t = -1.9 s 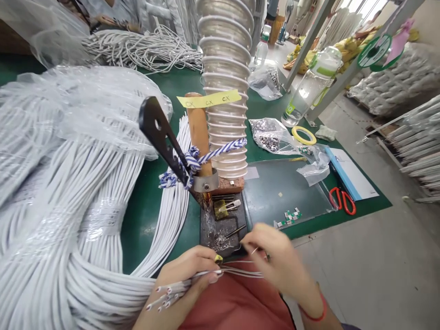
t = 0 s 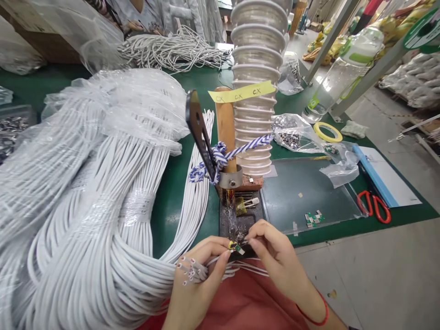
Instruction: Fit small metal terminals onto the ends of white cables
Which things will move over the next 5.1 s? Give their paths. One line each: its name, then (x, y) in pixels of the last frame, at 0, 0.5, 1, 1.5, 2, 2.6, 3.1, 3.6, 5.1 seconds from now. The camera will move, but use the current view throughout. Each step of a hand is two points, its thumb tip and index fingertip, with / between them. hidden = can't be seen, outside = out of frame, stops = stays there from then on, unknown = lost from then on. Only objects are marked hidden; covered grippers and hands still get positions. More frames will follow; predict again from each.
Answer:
right hand: (250, 242)/(247, 246) (245, 239)/(248, 249) (242, 241)/(243, 252) (243, 243)/(243, 254) (242, 243)/(244, 254) (241, 244)/(241, 244) (241, 240)/(240, 242) (239, 245)/(235, 239) (246, 253)/(247, 261)

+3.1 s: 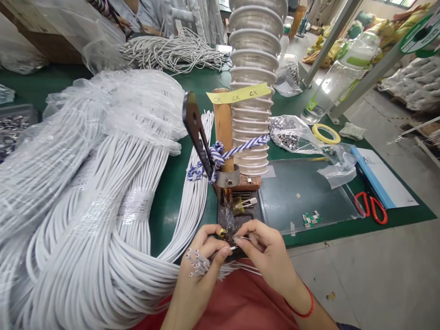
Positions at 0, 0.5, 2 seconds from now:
small green-board metal terminal: (234, 240) (236, 241) (229, 248)
left hand: (225, 245)/(232, 256) (225, 245)/(230, 261) (222, 252)/(224, 266)
right hand: (239, 240)/(237, 242) (236, 245)/(233, 239) (243, 252)/(243, 260)

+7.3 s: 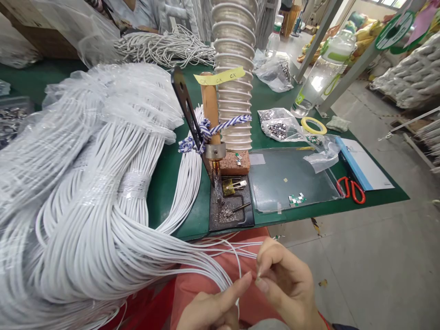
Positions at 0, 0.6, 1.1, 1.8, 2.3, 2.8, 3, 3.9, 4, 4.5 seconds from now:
right hand: (259, 278)/(260, 281) (266, 309)/(260, 295) (255, 304)/(254, 303) (243, 293)/(237, 292) (237, 292)/(232, 300) (251, 275)/(254, 284) (244, 282)/(249, 293) (238, 276)/(237, 284) (239, 276)/(238, 284) (241, 281)/(244, 288)

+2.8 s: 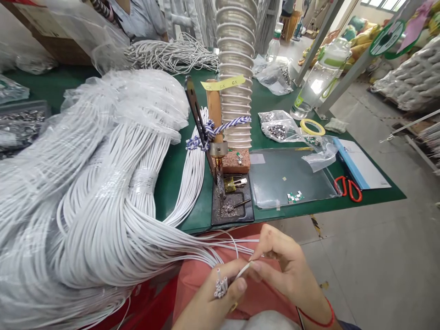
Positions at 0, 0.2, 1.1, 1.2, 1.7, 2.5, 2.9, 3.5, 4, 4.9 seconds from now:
bunch of white cables: (177, 247) (179, 246) (179, 247) (179, 247) (176, 243) (179, 244) (180, 243) (172, 245) (171, 245) (165, 235)
small green-board metal terminal: hidden hidden hidden hidden hidden (290, 196) (290, 196) (234, 243) (231, 242) (225, 212)
left hand: (250, 280)/(257, 295) (248, 271)/(251, 281) (240, 265)/(236, 278) (240, 265)/(236, 278) (236, 271)/(237, 276) (237, 267)/(241, 268) (238, 262)/(238, 266) (226, 248)/(230, 255) (223, 247)/(227, 254) (216, 216)/(219, 218)
right hand: (250, 262)/(252, 270) (243, 267)/(248, 278) (238, 263)/(237, 270) (239, 263)/(238, 271) (240, 269)/(243, 275) (292, 196)/(294, 199) (293, 194)/(295, 199) (238, 244)/(239, 245) (235, 245)/(234, 243) (232, 210)/(233, 218)

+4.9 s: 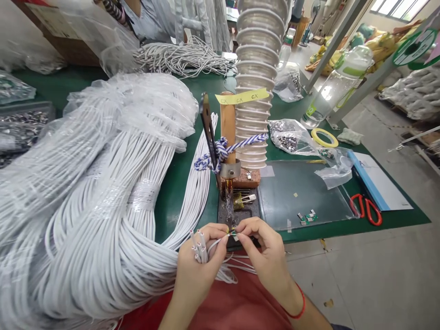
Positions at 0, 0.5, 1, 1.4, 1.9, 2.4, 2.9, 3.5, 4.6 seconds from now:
left hand: (224, 239)/(226, 242) (221, 237)/(225, 241) (221, 236)/(223, 241) (221, 236)/(224, 241) (225, 237)/(230, 249) (224, 234)/(226, 246) (222, 232)/(225, 242) (220, 234)/(223, 246) (228, 256)/(235, 280)
right hand: (241, 233)/(242, 243) (238, 232)/(239, 242) (239, 232)/(241, 240) (236, 234)/(237, 236) (238, 235)/(240, 237) (240, 232)/(239, 241) (238, 231)/(234, 241) (243, 235)/(240, 243) (274, 263)/(277, 276)

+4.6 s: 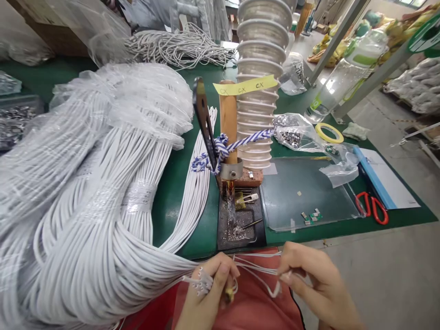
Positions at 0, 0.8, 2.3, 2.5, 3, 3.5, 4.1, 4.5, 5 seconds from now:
bunch of white cables: (168, 270) (179, 270) (170, 266) (168, 264) (168, 266) (165, 267) (168, 268) (164, 266) (161, 272)
small green-board metal terminal: hidden hidden hidden (306, 214) (257, 237) (235, 236) (237, 238) (234, 236) (233, 235)
left hand: (230, 260)/(237, 283) (265, 306)/(262, 310) (234, 252)/(235, 269) (232, 250)/(233, 268) (233, 249)/(232, 265) (226, 243)/(232, 251) (227, 240)/(230, 254) (224, 238)/(228, 250) (224, 237)/(229, 249)
right hand: (279, 268)/(281, 282) (244, 304)/(248, 317) (282, 237)/(276, 241) (308, 213)/(308, 217) (260, 236)/(254, 240) (242, 239)/(236, 238) (248, 234)/(249, 242) (241, 235)/(239, 242) (240, 236)/(238, 244)

